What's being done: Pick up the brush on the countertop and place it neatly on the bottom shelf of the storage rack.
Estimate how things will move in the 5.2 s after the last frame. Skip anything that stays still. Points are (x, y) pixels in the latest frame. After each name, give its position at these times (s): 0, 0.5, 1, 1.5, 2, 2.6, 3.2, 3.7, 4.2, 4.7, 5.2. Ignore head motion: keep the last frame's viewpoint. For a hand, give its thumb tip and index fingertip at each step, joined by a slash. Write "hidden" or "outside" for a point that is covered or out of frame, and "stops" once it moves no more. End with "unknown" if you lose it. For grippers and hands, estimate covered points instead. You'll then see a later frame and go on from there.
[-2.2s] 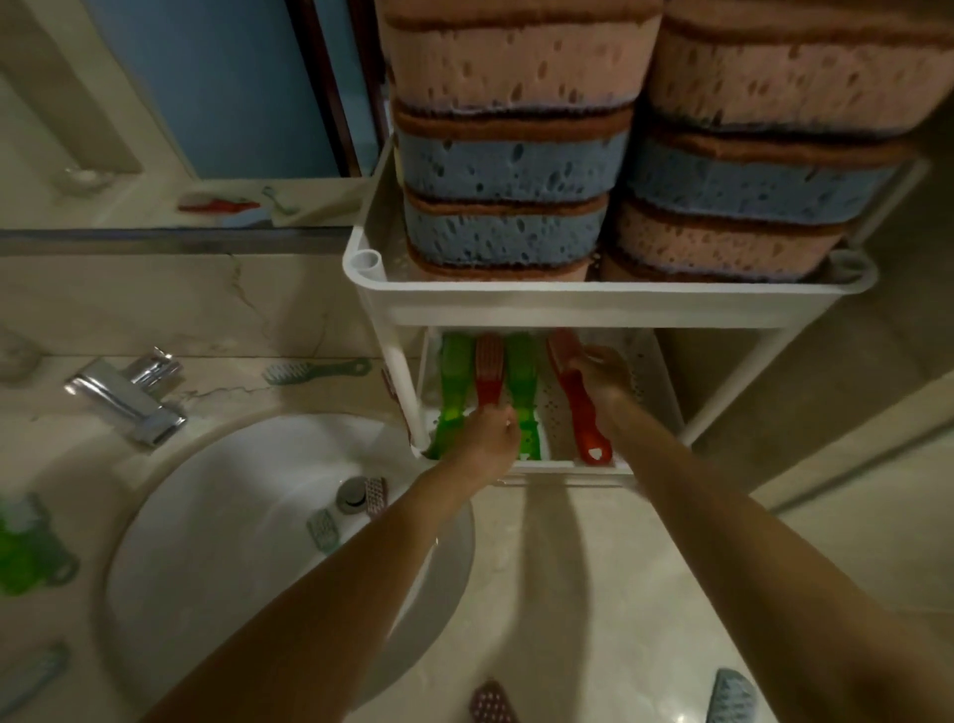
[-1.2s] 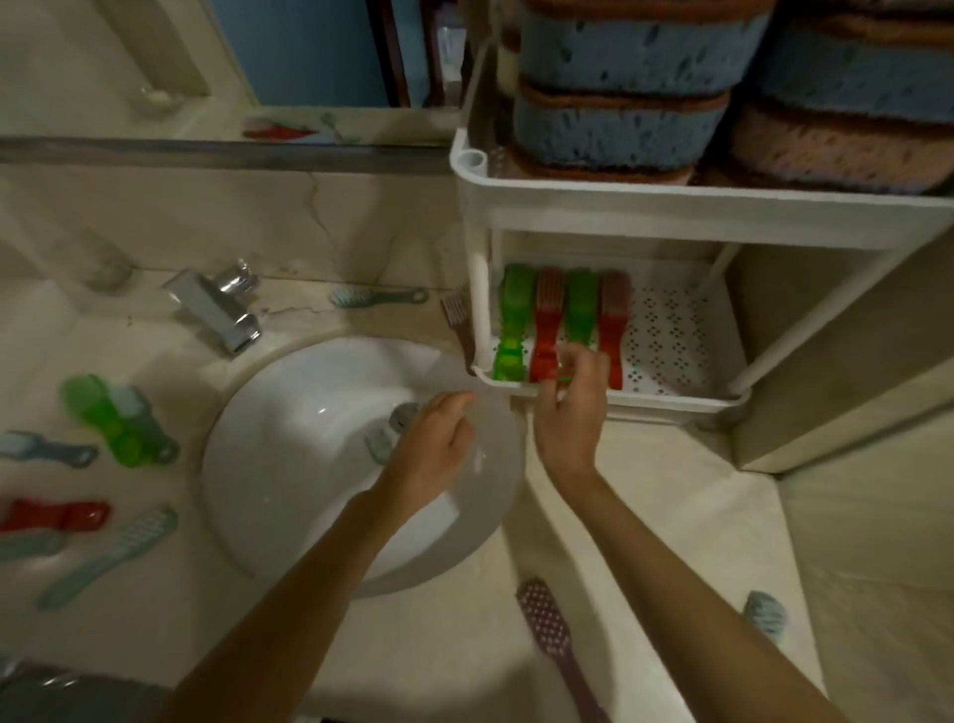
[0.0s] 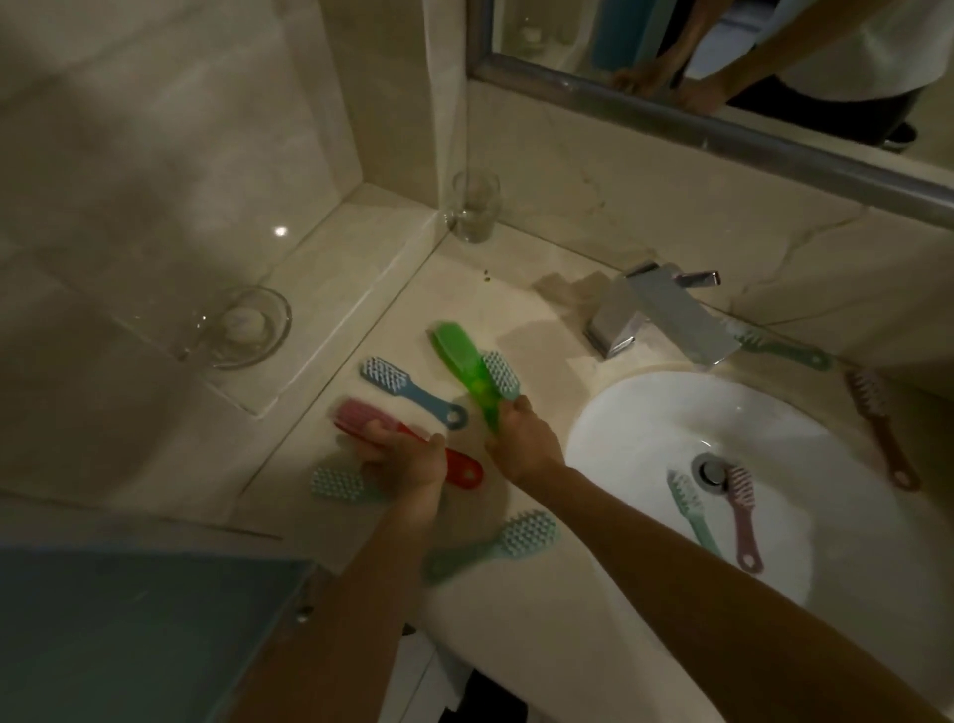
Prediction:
red scrub brush: (405, 443) (381, 424) (397, 390) (736, 449) outside outside outside outside outside outside outside
bright green scrub brush: (471, 373) (467, 377) (509, 374) (909, 490) outside outside outside outside stops
left hand: (432, 430)/(361, 421) (394, 423)/(332, 412) (415, 390)/(384, 378) (792, 496)/(788, 470) outside outside outside outside outside outside outside
right hand: (492, 426)/(498, 409) (486, 415)/(505, 393) (524, 412)/(540, 414) (871, 535)/(887, 552) outside outside outside outside outside outside outside

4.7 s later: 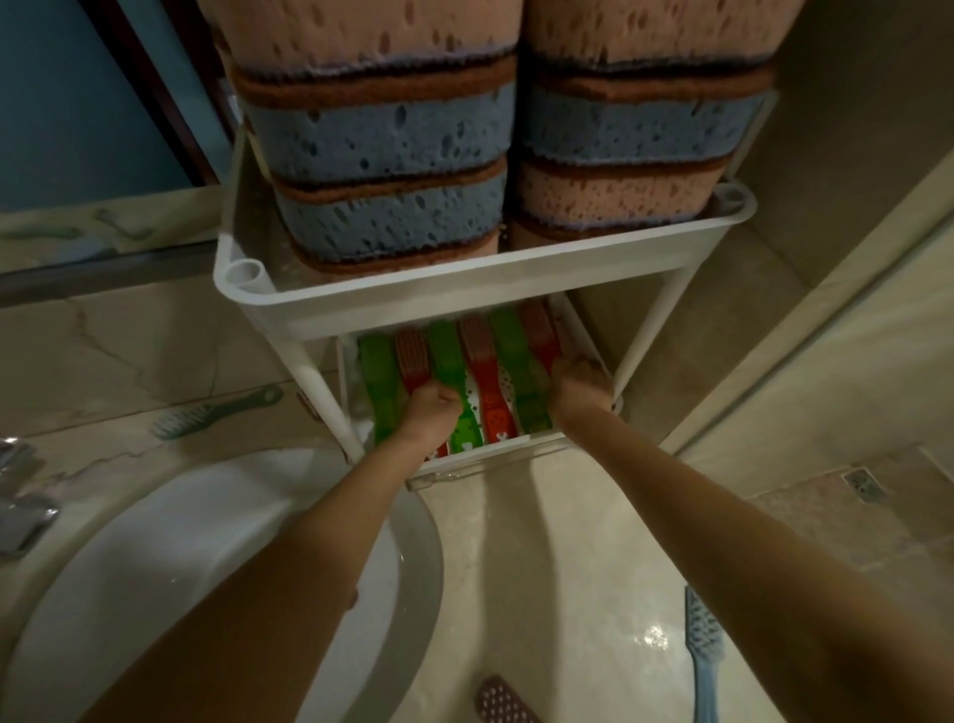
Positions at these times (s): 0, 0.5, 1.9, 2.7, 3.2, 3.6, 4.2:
dusty pink brush: (505, 702) (505, 702) (526, 709) (537, 681) (481, 647) (396, 580) (377, 574)
blue brush with white bristles: (704, 653) (704, 653) (704, 653) (687, 670) (596, 610) (478, 457) (426, 446)
left hand: (455, 403)/(469, 404) (444, 408)/(443, 382) (492, 713)/(473, 657) (508, 638)/(498, 627) (445, 611)/(430, 599) (367, 560)/(356, 555) (337, 552)/(326, 544)
right hand: (554, 378)/(561, 366) (537, 397)/(538, 389) outside/(538, 705) (675, 656)/(709, 633) (610, 619)/(612, 603) (491, 474)/(473, 415) (441, 440)/(419, 427)

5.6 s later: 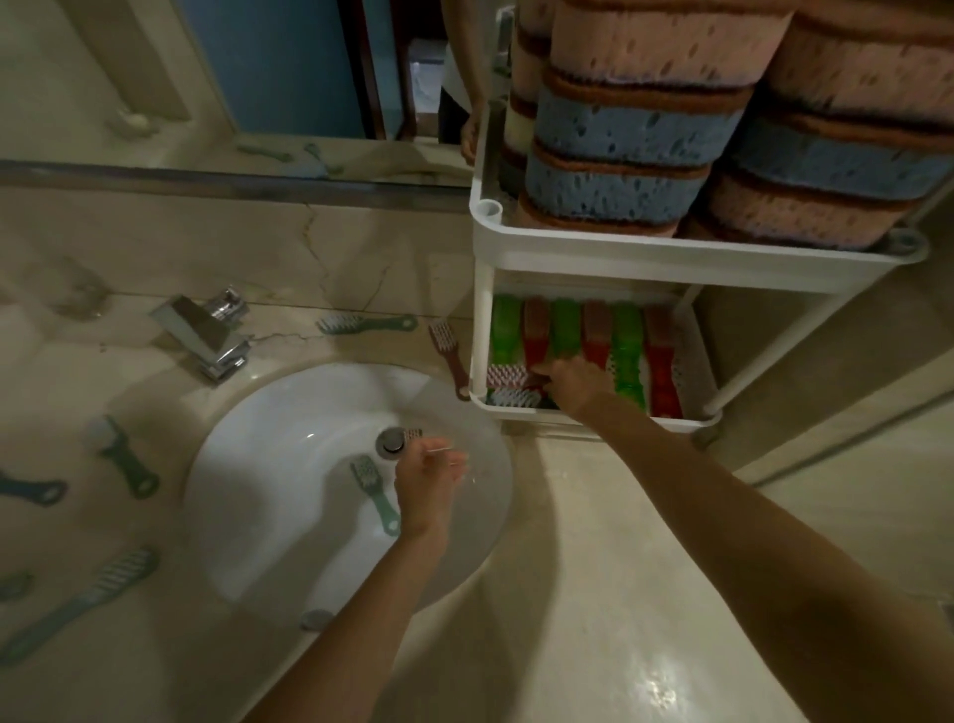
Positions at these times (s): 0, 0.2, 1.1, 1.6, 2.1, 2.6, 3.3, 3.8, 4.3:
mint green brush: (79, 604) (79, 604) (79, 604) (77, 601) (128, 526) (268, 450) (318, 429) (399, 415) (464, 418)
dusty pink brush: (414, 437) (414, 437) (414, 437) (414, 437) (414, 437) (407, 461) (420, 465) (495, 447) (543, 362)
left hand: (442, 457)/(452, 445) (450, 466)/(460, 452) (290, 519)/(298, 514) (52, 629)/(63, 585) (125, 547)/(125, 543) (274, 457)/(275, 475) (316, 440)/(319, 462) (394, 431)/(394, 462) (446, 436)/(446, 457)
right hand: (545, 377)/(530, 368) (558, 381)/(529, 363) (371, 509)/(349, 489) (125, 599)/(142, 593) (212, 542)/(211, 537) (398, 476)/(405, 493) (432, 480)/(438, 476) (522, 491)/(517, 478) (580, 370)/(576, 368)

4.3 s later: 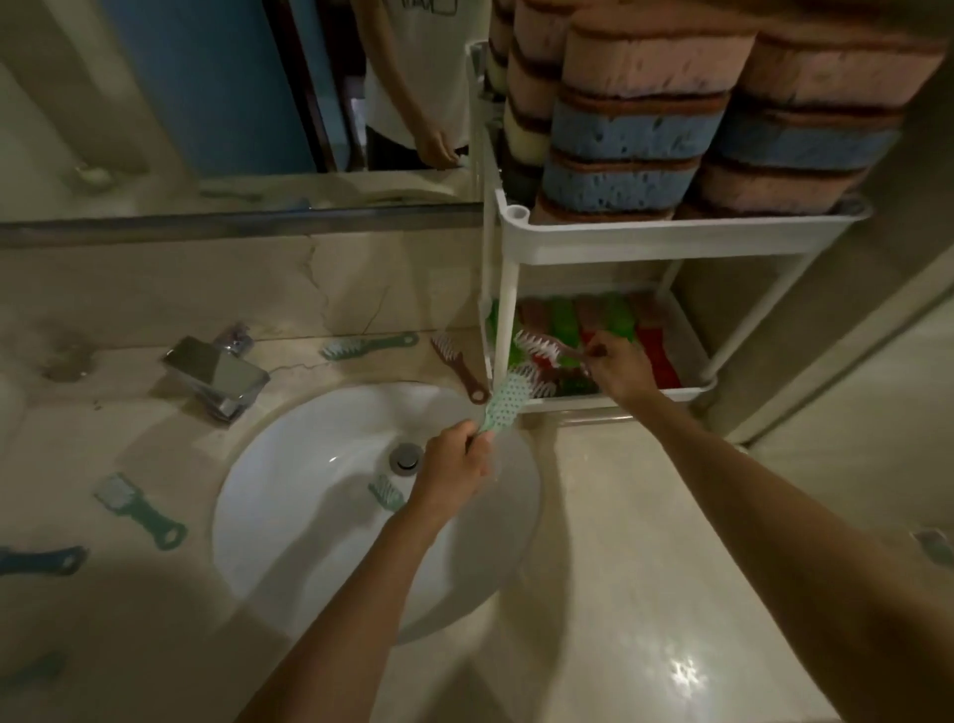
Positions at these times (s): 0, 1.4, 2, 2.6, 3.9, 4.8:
mint green brush: (501, 410) (522, 406) (516, 408) (543, 384) (580, 384) (572, 385)
dusty pink brush: (558, 352) (531, 347) (525, 350) (537, 354) stops
left hand: (484, 430)/(486, 450) (501, 423)/(505, 446) (497, 424)/(503, 448) (534, 408)/(535, 403) (534, 421)/(535, 413) (502, 449)/(507, 436)
right hand: (590, 355)/(584, 354) (542, 347)/(525, 334) (533, 344)/(515, 343) (560, 356)/(573, 363) (575, 389)/(569, 381) (579, 377)/(572, 383)

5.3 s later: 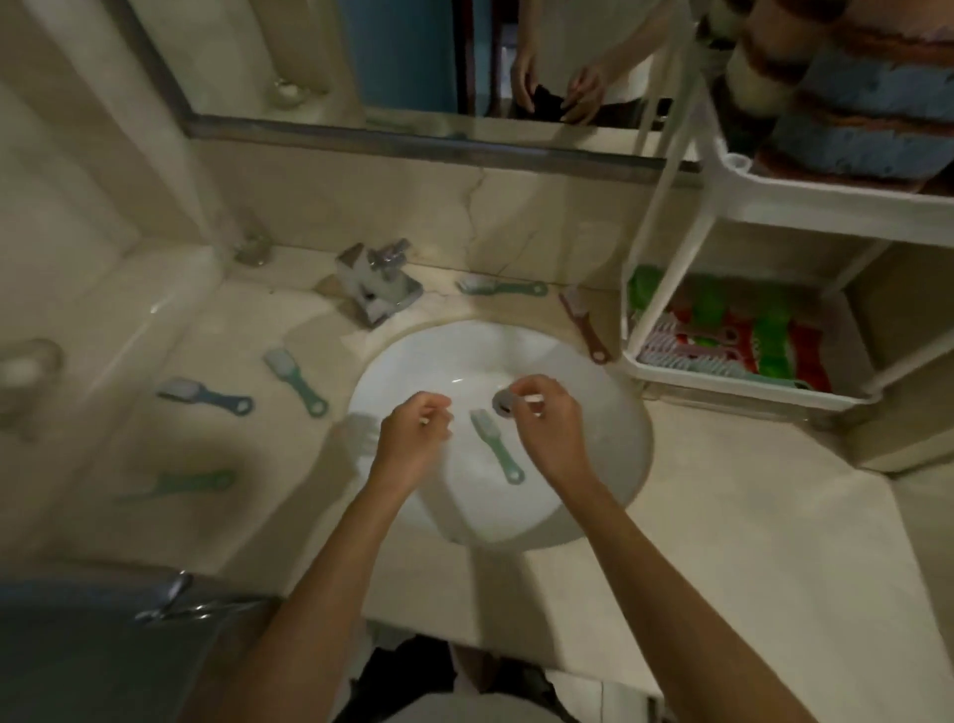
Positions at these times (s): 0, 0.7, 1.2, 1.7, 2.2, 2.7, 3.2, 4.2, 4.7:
mint green brush: (176, 484) (185, 494) (178, 446) (150, 433) (359, 354) (637, 369) (656, 343) (656, 327) (713, 325)
blue brush with white bristles: (206, 397) (206, 397) (205, 399) (232, 409) (443, 353) (731, 371) (722, 340) (707, 354) (712, 350)
left hand: (441, 415)/(450, 407) (159, 471)/(140, 478) (154, 441)/(124, 442) (121, 436)/(127, 440) (339, 378)/(338, 383) (613, 389)/(626, 380) (650, 363)/(648, 347) (652, 346)/(651, 337) (712, 342)/(712, 333)
right hand: (520, 404)/(509, 391) (239, 452)/(246, 446) (206, 417)/(211, 390) (223, 416)/(243, 407) (441, 376)/(452, 376) (748, 405)/(756, 383) (754, 347)/(737, 331) (728, 355)/(702, 342) (721, 311)/(720, 325)

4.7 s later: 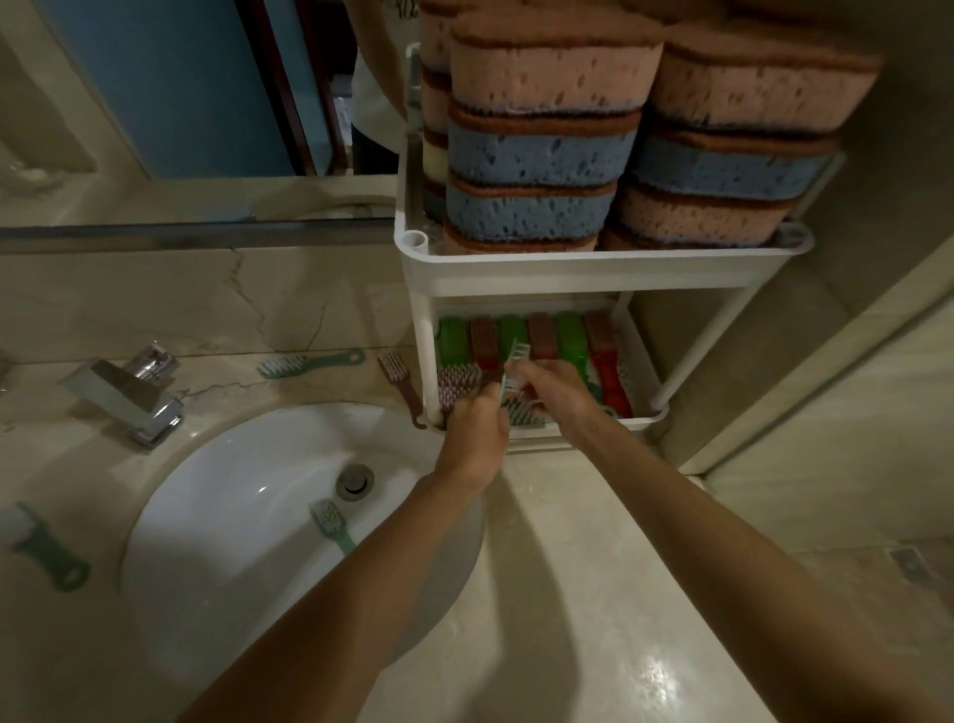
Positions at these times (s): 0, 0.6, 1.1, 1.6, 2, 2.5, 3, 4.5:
mint green brush: (511, 376) (536, 358) (509, 378) (509, 378) (524, 378) stops
mint green brush: (332, 525) (332, 525) (332, 525) (332, 525) (332, 525) (343, 533) (345, 549) (444, 461)
green brush with white bristles: (45, 547) (45, 547) (45, 547) (45, 547) (45, 547) (45, 547) (45, 547) (316, 482)
left hand: (501, 401)/(505, 388) (479, 416)/(483, 383) (473, 421)/(474, 379) (458, 425)/(471, 389) (369, 470)/(375, 437) (239, 580)/(247, 562) (237, 555)/(252, 541) (315, 507)/(293, 529)
right hand: (507, 364)/(509, 379) (523, 370)/(515, 341) (515, 367)/(499, 369) (527, 378)/(504, 362) (469, 458)/(452, 441) (348, 564)/(361, 555) (345, 568)/(360, 550) (424, 494)/(440, 466)

